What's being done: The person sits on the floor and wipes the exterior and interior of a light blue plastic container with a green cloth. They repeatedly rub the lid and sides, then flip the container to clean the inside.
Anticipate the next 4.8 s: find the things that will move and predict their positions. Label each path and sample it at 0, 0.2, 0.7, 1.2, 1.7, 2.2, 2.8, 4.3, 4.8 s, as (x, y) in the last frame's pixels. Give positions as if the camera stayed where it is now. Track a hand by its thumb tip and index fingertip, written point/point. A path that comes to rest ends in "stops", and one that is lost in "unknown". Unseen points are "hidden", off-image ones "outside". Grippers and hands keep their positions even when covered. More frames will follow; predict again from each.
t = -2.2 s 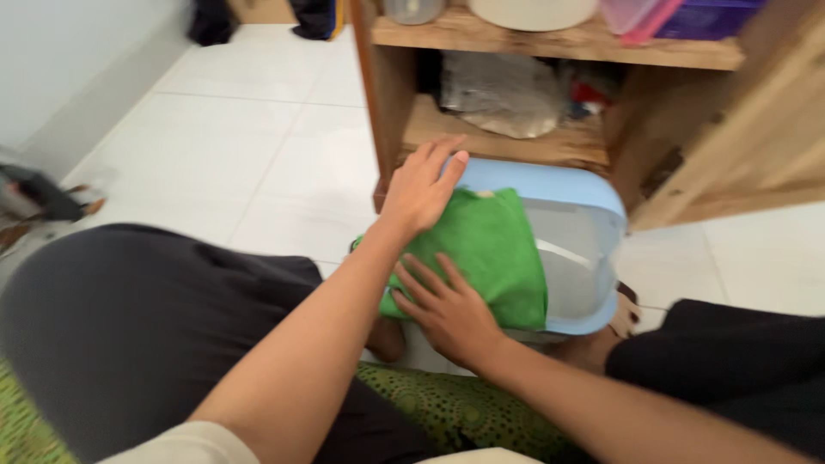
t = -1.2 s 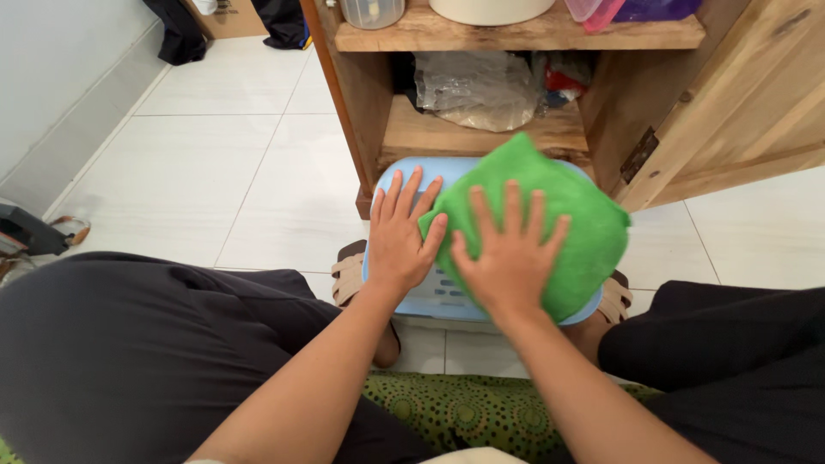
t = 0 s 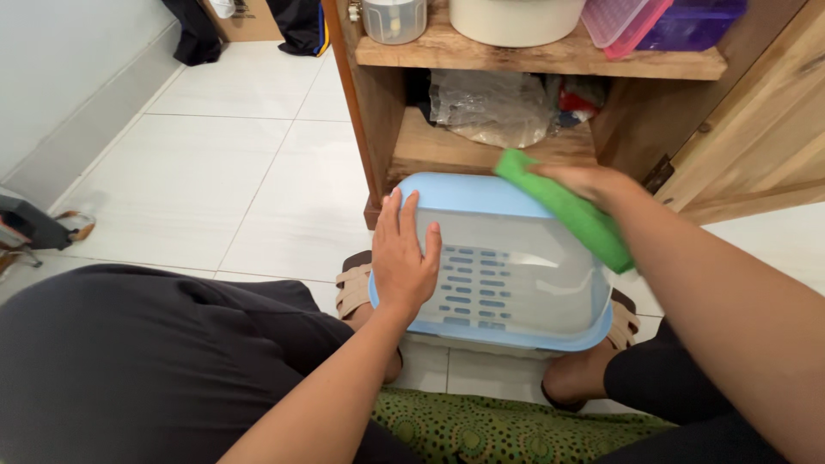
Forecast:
green cloth: (570, 211) (599, 221) (468, 203) (599, 221) (444, 230) (606, 262) (592, 272) (487, 336) (436, 316)
left hand: (433, 225)/(413, 193) (437, 222)/(416, 190) (433, 221)/(396, 184) (431, 225)/(401, 190) (402, 224)/(365, 194) (420, 222)/(390, 193) (442, 233)/(440, 200) (446, 230)/(433, 193) (454, 237)/(429, 194)
right hand: (528, 169)/(537, 180) (590, 175)/(600, 178) (426, 184)/(431, 162) (587, 176)/(604, 171) (404, 231)/(395, 203) (619, 221)/(626, 215) (607, 235)/(621, 231) (471, 369)/(448, 348) (410, 373)/(385, 334)

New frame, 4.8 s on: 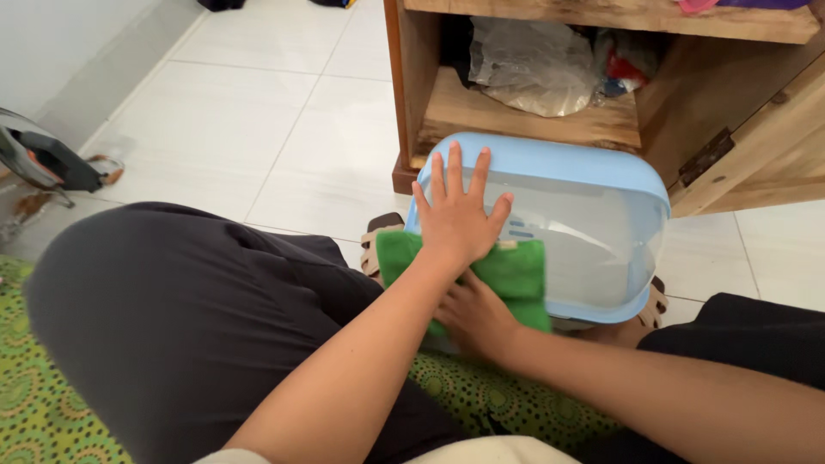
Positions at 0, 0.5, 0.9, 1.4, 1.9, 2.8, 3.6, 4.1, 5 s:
green cloth: (474, 280) (400, 219) (489, 280) (643, 318) (700, 245) (678, 260) (619, 194) (639, 212) (624, 175)
light blue plastic container with clear lid: (539, 232) (544, 223) (539, 227) (541, 223) (541, 225) (537, 226) (548, 226) (555, 225) (542, 216)
left hand: (507, 198)/(483, 151) (507, 197)/(483, 147) (509, 195)/(484, 147) (513, 194)/(489, 147) (516, 194)/(492, 146) (514, 194)/(491, 148) (505, 195)/(484, 151) (510, 147)/(487, 137) (504, 153)/(489, 121)
right hand: (445, 332)/(422, 293) (390, 255)/(404, 235) (448, 326)/(430, 296) (614, 349)/(576, 327) (706, 195)/(694, 193) (683, 204)/(672, 211) (575, 144)/(599, 133) (623, 159)/(654, 151) (580, 131)/(576, 145)

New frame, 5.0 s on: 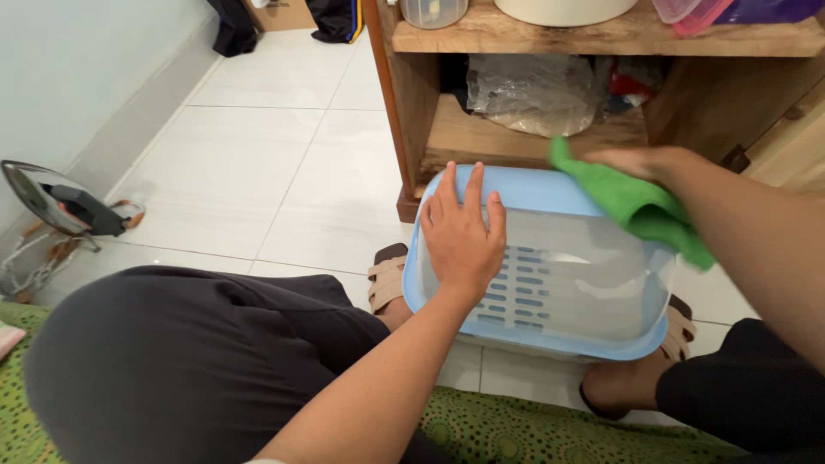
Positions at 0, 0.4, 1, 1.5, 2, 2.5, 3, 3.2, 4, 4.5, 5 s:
green cloth: (629, 204) (640, 231) (455, 166) (659, 215) (575, 228) (622, 210) (591, 242) (576, 219) (595, 230) (552, 190) (627, 197)
light blue plastic container with clear lid: (539, 263) (545, 255) (512, 240) (525, 259) (536, 267) (536, 258) (548, 263) (541, 268) (532, 256) (526, 254) (514, 248)
left hand: (495, 200)/(478, 167) (516, 204)/(488, 161) (511, 208)/(490, 170) (519, 216)/(500, 181) (519, 215)/(499, 178) (516, 211)/(494, 180) (513, 209)/(487, 179) (514, 213)/(491, 181) (523, 214)/(502, 179) (515, 209)/(495, 178) (513, 210)/(495, 183)
right hand: (579, 161)/(577, 174) (594, 178)/(596, 176) (423, 165)/(429, 179) (605, 169)/(603, 192) (521, 195)/(531, 176) (573, 162)/(592, 163) (511, 219)/(518, 191) (507, 182)/(519, 166) (528, 212)/(539, 171) (495, 154)/(502, 175) (570, 165)/(569, 164)

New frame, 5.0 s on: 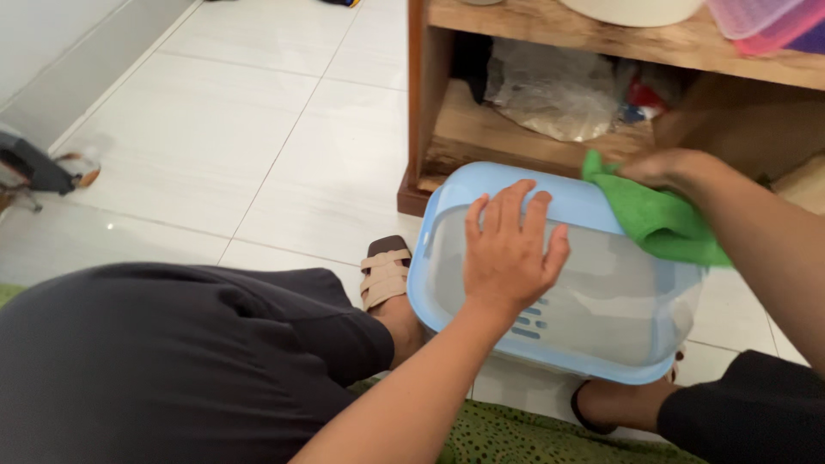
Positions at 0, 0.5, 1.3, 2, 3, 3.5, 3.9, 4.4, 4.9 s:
green cloth: (651, 217) (463, 189) (573, 251) (647, 290) (421, 322) (550, 363) (578, 374) (622, 391) (571, 363)
light blue plastic container with clear lid: (557, 271) (545, 279) (620, 300) (576, 278) (570, 279) (563, 283) (579, 285) (563, 283) (601, 293)
left hand: (560, 228)/(543, 196) (557, 228)/(536, 195) (517, 172)/(500, 149) (486, 181)/(461, 163) (490, 226)/(430, 195) (502, 224)/(441, 194) (517, 213)/(462, 180) (496, 146)/(482, 151) (542, 157)/(531, 161)
right hand: (598, 177)/(593, 174) (433, 182)/(435, 170) (510, 220)/(516, 191) (601, 264)/(636, 234) (368, 301)/(367, 271) (527, 382)/(481, 360) (548, 402)/(509, 378) (595, 382)/(570, 334) (541, 370)/(507, 344)

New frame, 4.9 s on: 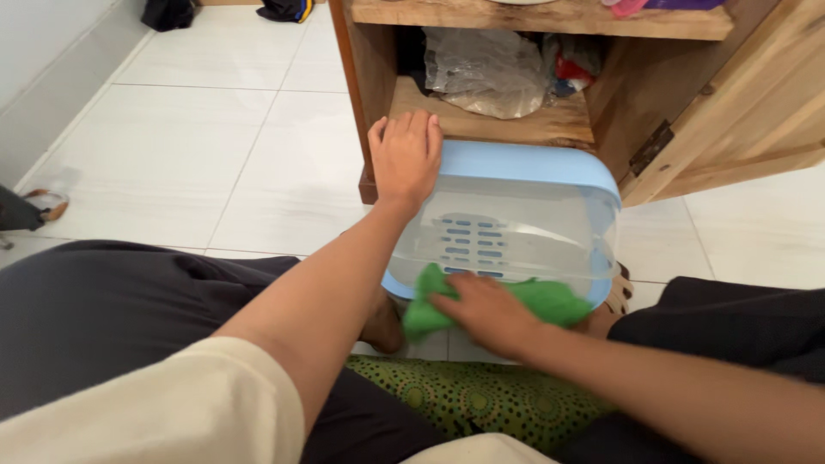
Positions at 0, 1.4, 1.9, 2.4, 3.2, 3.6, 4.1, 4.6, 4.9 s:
green cloth: (492, 302) (585, 300) (474, 308) (478, 316) (392, 286) (392, 291) (454, 305) (460, 313) (561, 189)
light blue plastic container with clear lid: (503, 232) (483, 242) (479, 235) (479, 237) (485, 232) (487, 236) stops
left hand: (432, 119)/(427, 126) (479, 188)/(488, 174) (479, 178)/(481, 152) (476, 183)/(474, 157) (473, 178)/(467, 152) (478, 179)/(471, 152) (480, 181)/(474, 155) (478, 181)/(471, 155) (464, 159)/(458, 153)
right hand: (469, 312)/(436, 294) (585, 299)/(593, 271) (459, 324)/(471, 301) (492, 339)/(472, 296) (327, 265)/(334, 249) (424, 320)/(377, 294) (477, 329)/(439, 291) (487, 316)/(433, 283) (572, 236)/(550, 183)

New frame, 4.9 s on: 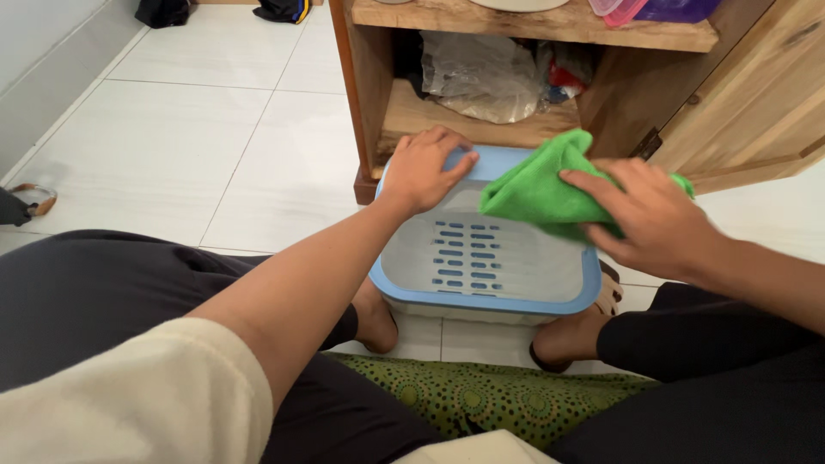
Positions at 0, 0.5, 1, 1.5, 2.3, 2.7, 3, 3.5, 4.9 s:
green cloth: (567, 189) (512, 197) (587, 228) (587, 208) (544, 205) (421, 182) (410, 211) (518, 151) (598, 200)
light blue plastic container with clear lid: (487, 238) (484, 239) (489, 238) (491, 239) (490, 229) (473, 229) (486, 226) (507, 220) (507, 234)
left hand: (471, 159)/(464, 153) (433, 134)/(423, 140) (439, 136)/(431, 141) (440, 139)/(431, 143) (369, 138)/(381, 152) (312, 189)/(352, 203) (316, 201)/(350, 214) (352, 181)/(361, 192) (401, 188)/(393, 201)
right hand: (577, 236)/(556, 183) (467, 212)/(449, 186) (597, 230)/(623, 210) (561, 219)/(562, 192) (511, 218)/(503, 189) (352, 211)/(352, 197) (351, 245)/(348, 223) (439, 178)/(428, 163) (571, 199)/(560, 168)

